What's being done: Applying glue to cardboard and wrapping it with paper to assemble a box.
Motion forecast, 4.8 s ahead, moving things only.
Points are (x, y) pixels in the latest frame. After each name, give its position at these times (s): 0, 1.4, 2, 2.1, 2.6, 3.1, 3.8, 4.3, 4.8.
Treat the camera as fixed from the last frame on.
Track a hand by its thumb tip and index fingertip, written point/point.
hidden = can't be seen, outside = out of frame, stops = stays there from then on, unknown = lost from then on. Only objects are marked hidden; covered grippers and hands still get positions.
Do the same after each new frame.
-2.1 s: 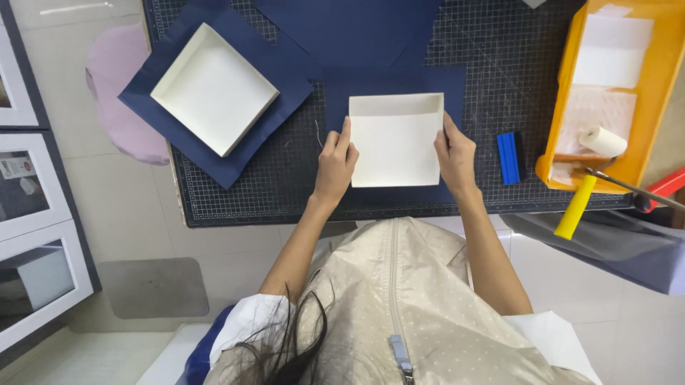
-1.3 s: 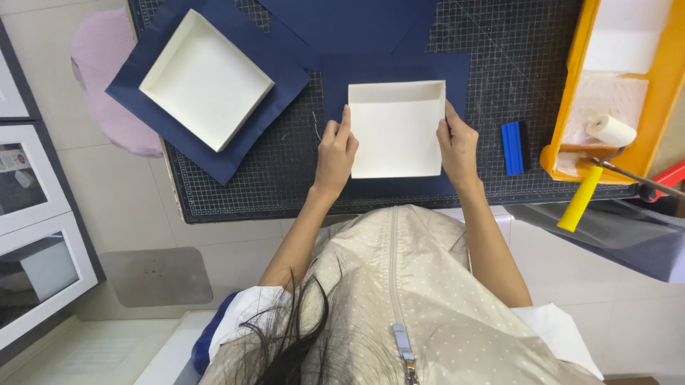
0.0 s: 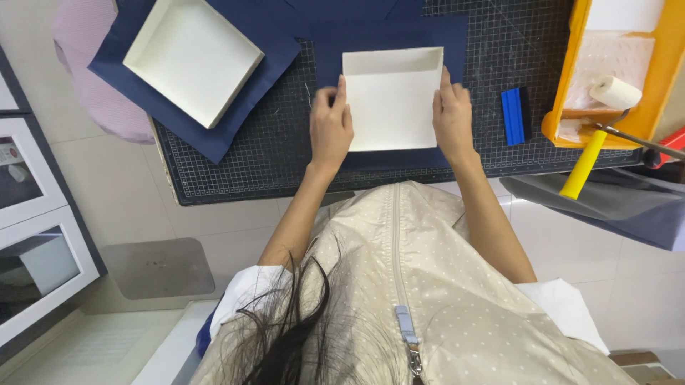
left hand: (344, 109)/(343, 77) (345, 108)/(319, 79) (343, 110)/(343, 72) (343, 111)/(343, 73) (344, 112)/(344, 71) (347, 117)/(309, 99) (343, 117)/(321, 102) (355, 129)/(348, 134) (360, 150)/(340, 135)
right hand: (442, 93)/(445, 71) (440, 105)/(468, 66) (434, 100)/(439, 68) (435, 100)/(440, 68) (435, 98)/(440, 66) (433, 105)/(467, 94) (436, 107)/(463, 101) (452, 79)/(447, 87) (448, 92)/(472, 83)

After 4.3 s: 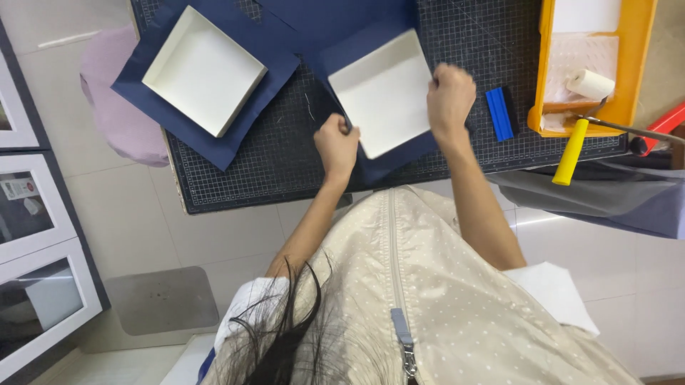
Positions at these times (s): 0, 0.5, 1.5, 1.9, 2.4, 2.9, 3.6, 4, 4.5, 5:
white cardboard box tray: (385, 94) (385, 111) (387, 93) (385, 97) stops
navy blue paper sheet: (383, 92) (383, 108) (384, 93) (383, 96) (383, 97) (382, 97) (376, 94) (375, 93) (376, 92) (380, 100)
left hand: (354, 130)/(347, 134) (359, 149)/(339, 136) (362, 130)/(325, 98) (382, 160)/(374, 153) (379, 163)/(366, 159) (378, 160)/(364, 158) (344, 104)/(324, 84) (334, 92)/(332, 79) (335, 94)/(333, 80) (355, 136)/(313, 132)
right hand: (439, 81)/(435, 88) (437, 92)/(458, 84) (444, 87)/(456, 77) (443, 104)/(440, 109) (422, 131)/(442, 114) (422, 130)/(437, 115) (433, 68)/(426, 52) (408, 59)/(403, 39) (410, 57)/(404, 40) (425, 84)/(456, 64)

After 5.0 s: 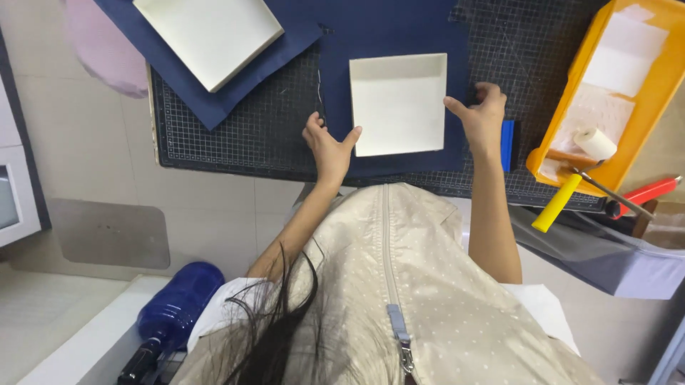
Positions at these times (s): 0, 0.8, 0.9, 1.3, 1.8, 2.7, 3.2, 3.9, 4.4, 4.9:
white cardboard box tray: (398, 104) (401, 106) (401, 106) (490, 54) hidden hidden hidden hidden hidden hidden
navy blue paper sheet: (396, 102) (400, 104) (400, 102) (556, 65) (409, 91) (407, 84) (407, 84) (409, 79) stops
blue plastic squeegee: (508, 144) (508, 144) (508, 144) (508, 144) (508, 144) (426, 132) (421, 136) (370, 64) (360, 37) (359, 118)
left hand: (360, 131)/(317, 115) (356, 125)/(358, 121) (354, 125)/(355, 120) (340, 99)/(338, 87) (388, 110)/(378, 71) (396, 144)/(407, 108) (391, 144)/(396, 105) (390, 143)/(356, 97) (384, 141)/(354, 95) (374, 140)/(357, 101)
right hand: (444, 98)/(480, 86) (442, 119)/(445, 113) (441, 114)/(445, 110) (498, 115)/(559, 95) (491, 140)/(511, 126) (430, 140)/(435, 120) (423, 144)/(431, 128) (383, 67)/(371, 52) (377, 40)/(362, 25) (365, 131)/(361, 108)

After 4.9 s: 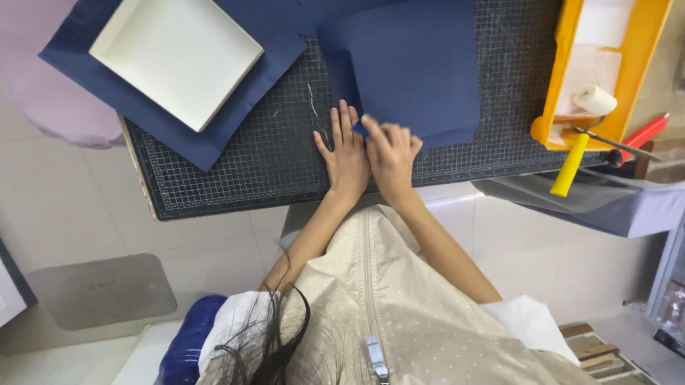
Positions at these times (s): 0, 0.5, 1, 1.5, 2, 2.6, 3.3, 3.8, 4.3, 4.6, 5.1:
navy blue paper sheet: (405, 75) (403, 80) (403, 79) (415, 87) (415, 87) (416, 90) (415, 88) (412, 84) (416, 86) (409, 86) (415, 83)
blue plastic squeegee: (363, 128) (455, 120) (493, 134) (464, 104) (401, 137) (391, 142) (434, 88) (466, 47) (392, 32) (453, 33) (402, 115)
left hand: (377, 145)/(354, 110) (388, 149)/(354, 108) (392, 136)/(350, 92) (394, 159)/(374, 117) (402, 151)/(400, 106) (388, 152)/(384, 112) (383, 138)/(378, 110) (392, 152)/(381, 108) stops
right hand: (369, 139)/(363, 118) (450, 123)/(475, 104) (487, 133)/(518, 125) (459, 97)/(477, 75) (399, 148)/(406, 128) (387, 155)/(395, 136) (391, 134)/(388, 116) (461, 58)/(486, 27) (401, 49)/(407, 15) (452, 47)/(479, 14) (403, 132)/(408, 104)

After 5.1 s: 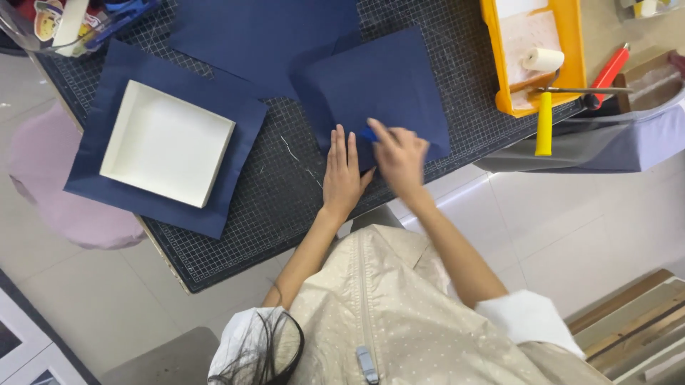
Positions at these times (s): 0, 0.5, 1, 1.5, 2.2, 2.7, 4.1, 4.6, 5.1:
navy blue paper sheet: (372, 102) (373, 102) (374, 103) (381, 92) (379, 91) (383, 86) (389, 83) (385, 82) (385, 78)
blue plastic squeegee: (370, 133) (416, 94) (446, 54) (404, 104) (446, 109) (445, 100) (406, 106) (375, 141) (362, 119)
left hand: (374, 167)/(353, 134) (374, 165)/(354, 131) (371, 154)/(356, 126) (357, 159)/(337, 125) (405, 163)/(380, 129) (392, 140)/(388, 105) (391, 140)/(349, 116) stops
right hand: (378, 146)/(372, 122) (417, 102)/(415, 81) (442, 58)/(454, 29) (399, 102)/(404, 74) (444, 104)/(445, 78) (446, 104)/(455, 88) (411, 110)/(405, 93) (380, 135)/(373, 135) (370, 121)/(358, 114)

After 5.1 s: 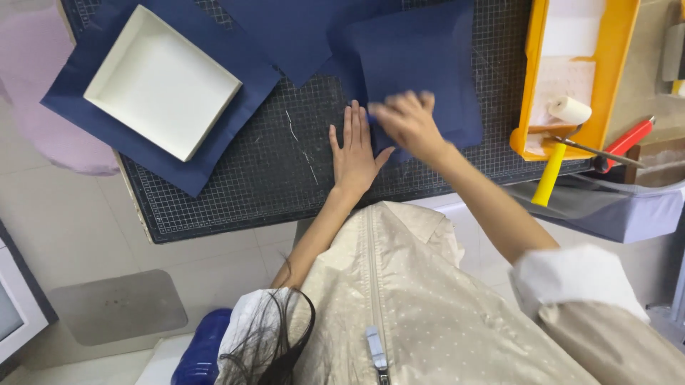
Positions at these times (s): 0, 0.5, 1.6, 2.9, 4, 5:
navy blue paper sheet: (409, 80) (410, 83) (420, 80) (416, 83) (420, 82) (418, 106)
blue plastic squeegee: (374, 115) (373, 70) (433, 127) (398, 133) (456, 150) (398, 157)
left hand: (395, 149)/(365, 109) (395, 148)/(366, 110) (397, 146)/(366, 108) (389, 153)/(365, 111) (390, 85)/(378, 41) (403, 168)/(401, 126)
right hand: (381, 120)/(370, 110) (380, 75)/(371, 59) (437, 127)/(429, 120) (399, 140)/(403, 122) (455, 144)/(479, 138) (404, 161)/(405, 144)

